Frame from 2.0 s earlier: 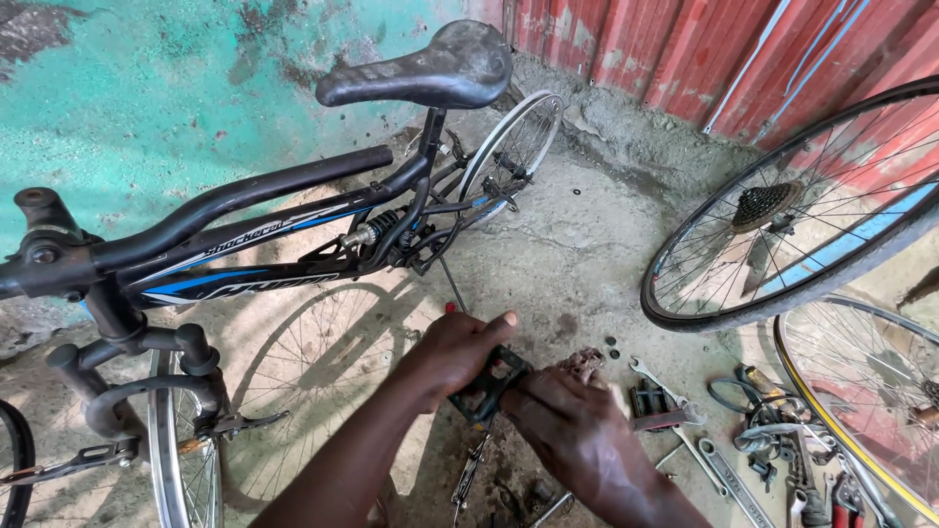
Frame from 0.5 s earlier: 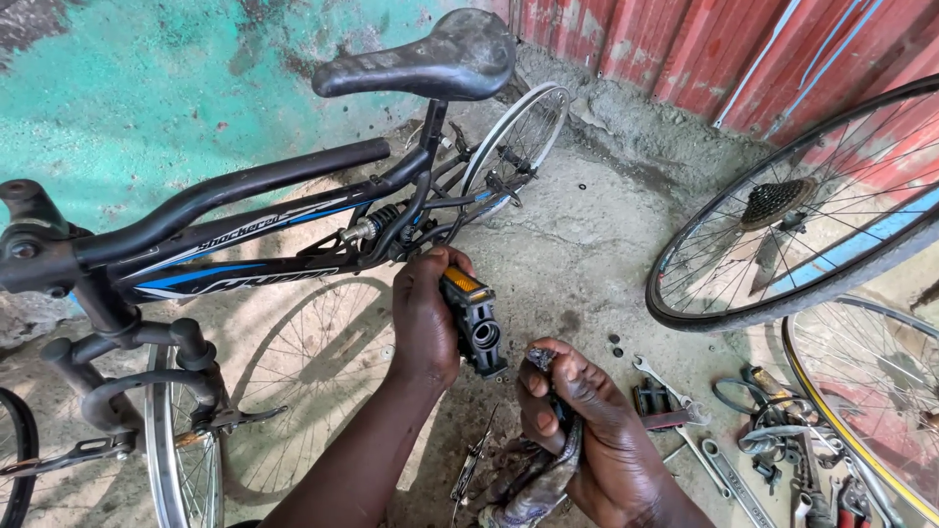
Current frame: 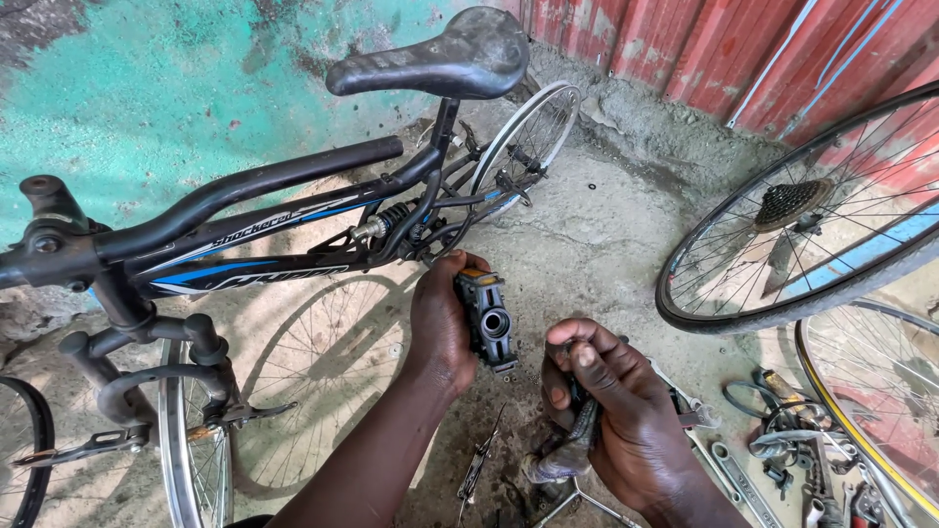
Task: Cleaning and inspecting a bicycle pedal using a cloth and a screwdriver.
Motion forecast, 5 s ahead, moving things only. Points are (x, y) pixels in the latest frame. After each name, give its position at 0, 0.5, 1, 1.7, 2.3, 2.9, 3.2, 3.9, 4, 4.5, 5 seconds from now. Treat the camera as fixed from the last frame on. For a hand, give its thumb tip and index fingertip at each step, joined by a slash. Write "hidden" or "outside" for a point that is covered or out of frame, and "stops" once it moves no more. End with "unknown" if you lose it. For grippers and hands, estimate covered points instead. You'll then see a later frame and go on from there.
black bicycle pedal with orange reflector: (487, 320) (481, 315) (510, 329) (502, 327) (496, 321) (464, 323) (472, 320) (467, 296) (473, 289) (471, 276) (361, 331)
dirty patterned cloth: (566, 440) (555, 456) (571, 391) (555, 421) (553, 381) (521, 394) (518, 395) (547, 412) (522, 498) stops
left hand: (456, 258)/(478, 271) (463, 261)/(478, 269) (471, 266)/(497, 284) (463, 265)/(490, 284) (438, 267)/(471, 284) (410, 287)/(440, 285) (416, 286)/(444, 288) (421, 257)/(443, 273) (426, 254)/(449, 275) (419, 241)/(441, 247) (298, 281)/(327, 291)
right hand: (574, 350)/(551, 338) (607, 327)/(561, 359) (559, 359)/(567, 333) (556, 372)/(559, 348) (509, 389)/(529, 348) (511, 378)/(514, 340) (516, 374)/(517, 335) (539, 337)/(536, 325) (545, 348)/(534, 360) (487, 459)/(486, 494) (457, 369)/(464, 371)

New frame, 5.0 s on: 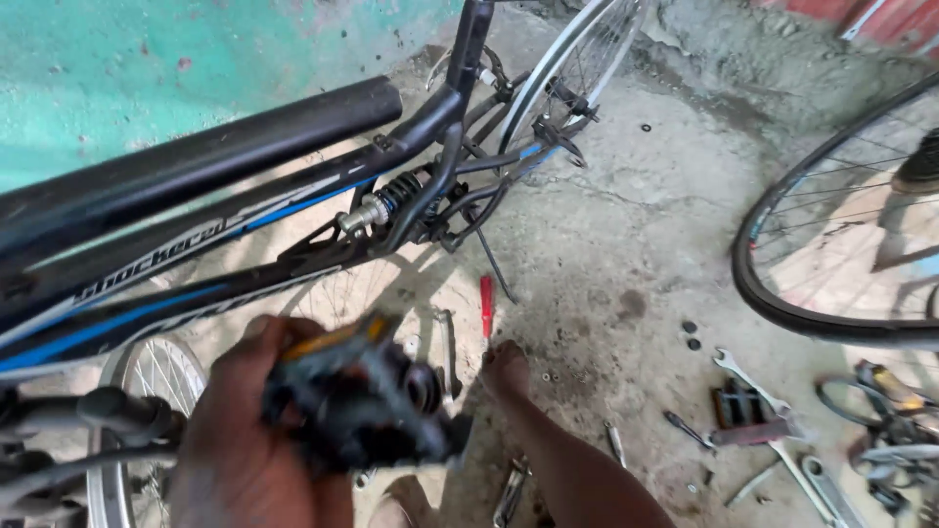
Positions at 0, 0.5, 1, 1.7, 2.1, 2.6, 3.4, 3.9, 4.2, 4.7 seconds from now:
black bicycle pedal with orange reflector: (364, 399) (349, 408) (416, 440) (502, 459) (519, 453) (495, 443) outside (548, 414) (561, 411) (495, 369)
red-handled screwdriver: (487, 315) (507, 356) outside outside outside outside outside outside outside outside
left hand: (255, 334)/(306, 341) (239, 347)/(293, 341) (262, 321)/(326, 366) (373, 333)/(451, 387) (417, 329)/(479, 387) (435, 313)/(479, 356) (618, 432)/(635, 424) (545, 374)/(546, 382) (558, 372)/(556, 380) (487, 301)/(521, 336)
right hand: (491, 356)/(498, 357) (488, 394)/(488, 401) outside unknown

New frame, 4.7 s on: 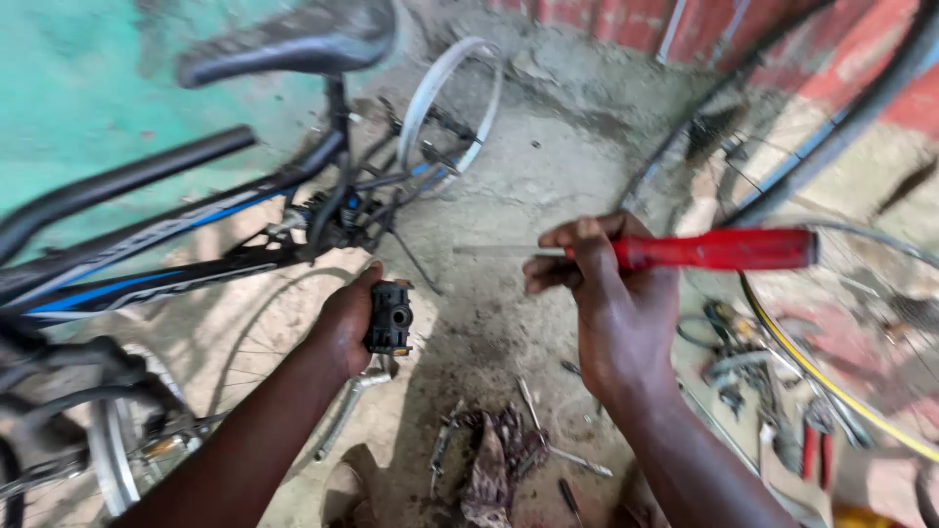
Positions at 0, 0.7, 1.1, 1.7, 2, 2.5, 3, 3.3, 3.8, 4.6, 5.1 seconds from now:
black bicycle pedal with orange reflector: (389, 317) (361, 321) (363, 322) (372, 326) (372, 325) (369, 325) (374, 327) (377, 330) (393, 332) (369, 321) (355, 316)
red-handled screwdriver: (660, 251) (500, 435) (439, 414) (460, 429) (535, 381) (510, 408) (552, 353) (553, 352) (538, 350) (577, 326) (577, 366)
left hand: (377, 269)/(407, 292) (305, 236)/(344, 274) (302, 233)/(347, 279) (313, 235)/(355, 284) (314, 235)/(357, 283) (310, 235)/(355, 283) (322, 236)/(363, 286) (329, 238)/(367, 287) (347, 244)/(379, 293) (301, 234)/(345, 275) (272, 229)/(320, 263)
right hand: (587, 236)/(576, 237) (465, 421)/(478, 440) (432, 435)/(453, 448) (408, 405)/(425, 422) (464, 351)/(464, 368) (451, 379)/(456, 396) (446, 360)/(470, 341) (447, 357)/(472, 338) (414, 355)/(441, 351) (509, 316)/(522, 317) (537, 342)/(549, 350)

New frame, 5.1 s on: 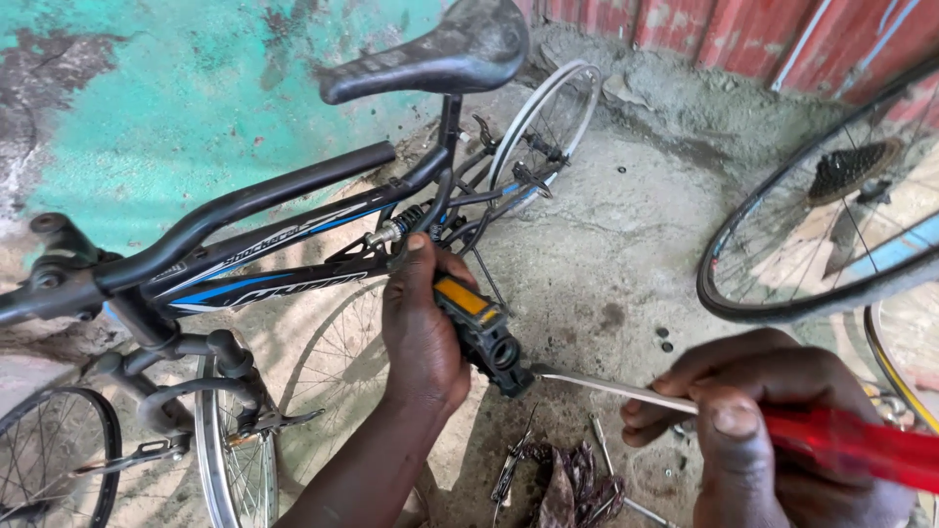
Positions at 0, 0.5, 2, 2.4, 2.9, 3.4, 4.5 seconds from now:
black bicycle pedal with orange reflector: (483, 334) (469, 295) (457, 300) (566, 382) (536, 391) (544, 393) (512, 350)
red-handled screwdriver: (770, 425) (704, 366) (647, 376) (621, 281) (596, 302) (598, 301) (482, 268)
left hand: (414, 243)/(453, 278) (391, 198)/(438, 235) (363, 192)/(442, 237) (544, 272)/(603, 284) (543, 273)/(630, 280) (547, 276)/(631, 285) (503, 251)/(499, 294)
right hand: (724, 393)/(722, 400) (780, 389)/(727, 373) (655, 389)/(638, 367) (619, 344)/(621, 337) (614, 356)/(620, 359) (602, 377)/(611, 367) (610, 453)/(607, 462)

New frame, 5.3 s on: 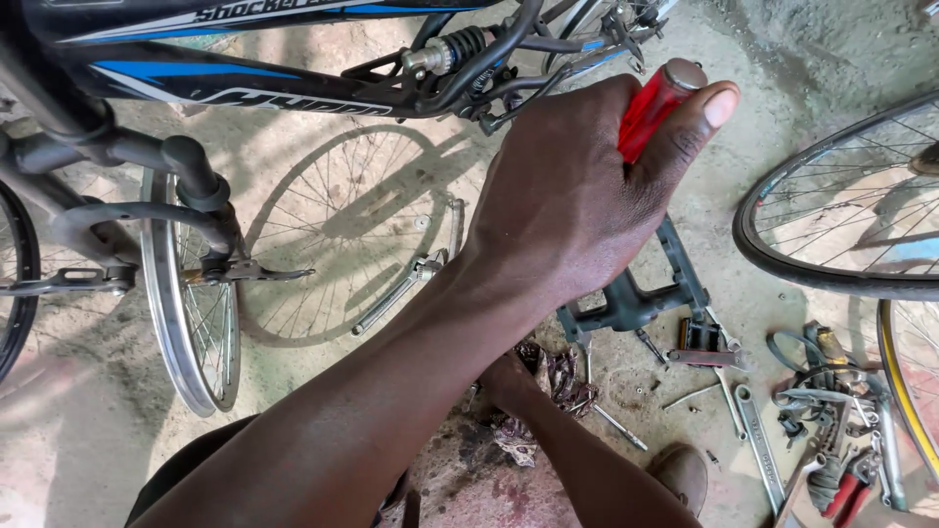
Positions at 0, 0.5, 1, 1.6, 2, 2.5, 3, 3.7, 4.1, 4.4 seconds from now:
black bicycle pedal with orange reflector: (631, 279) (582, 216) (510, 138) (602, 183) (624, 197) (625, 215) (591, 198) (625, 201) (640, 212) (646, 199)
red-handled screwdriver: (650, 120) (546, 49) (548, 99) (585, 3) (599, 101) (595, 30) (588, 59) (631, 64) (582, 1) (555, 20)
folding metal multi-tool: (515, 360) (531, 344) (747, 419) hidden hidden outside outside (916, 366) (868, 346) hidden
left hand: (715, 113)/(652, 174) (616, 8)/(616, 75) outside outside/(619, 7) outside/(639, 53) (666, 7)/(633, 85) outside/(612, 44) outside/(644, 19) outside/(636, 41) outside/(611, 43)
right hand: (481, 377)/(466, 353) (533, 332)/(529, 307) (687, 326)/(686, 273) (778, 359)/(762, 304) (763, 319)/(742, 279) (749, 295)/(717, 264) (728, 324)/(704, 281) (724, 353)/(718, 314) (719, 308)/(686, 285) (722, 279)/(718, 269)

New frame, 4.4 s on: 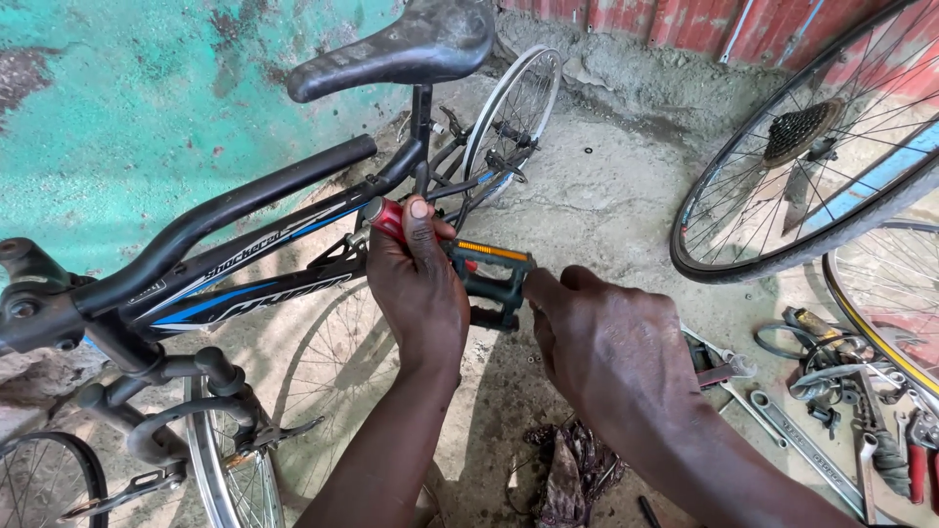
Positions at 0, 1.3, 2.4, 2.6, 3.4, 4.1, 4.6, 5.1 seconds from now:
black bicycle pedal with orange reflector: (490, 285) (452, 278) (447, 278) (444, 278) (451, 278) (452, 284) (441, 275) (454, 274)
red-handled screwdriver: (396, 221) (437, 235) stops
folding metal multi-tool: hidden (559, 414) (511, 440) (522, 437) (521, 437) (517, 434) (511, 427) (532, 442)
left hand: (413, 206)/(434, 217) (349, 211)/(405, 207) (352, 220)/(405, 209) (348, 220)/(404, 207) (346, 215)/(406, 203) (342, 216)/(402, 204) (346, 219)/(400, 216) (347, 204)/(403, 207)
right hand: (552, 312)/(548, 308) (511, 352)/(509, 336) (477, 333)/(486, 358) (486, 323)/(504, 358) (489, 326)/(504, 356) (493, 327)/(507, 350) (490, 320)/(494, 350) (497, 343)/(503, 392)

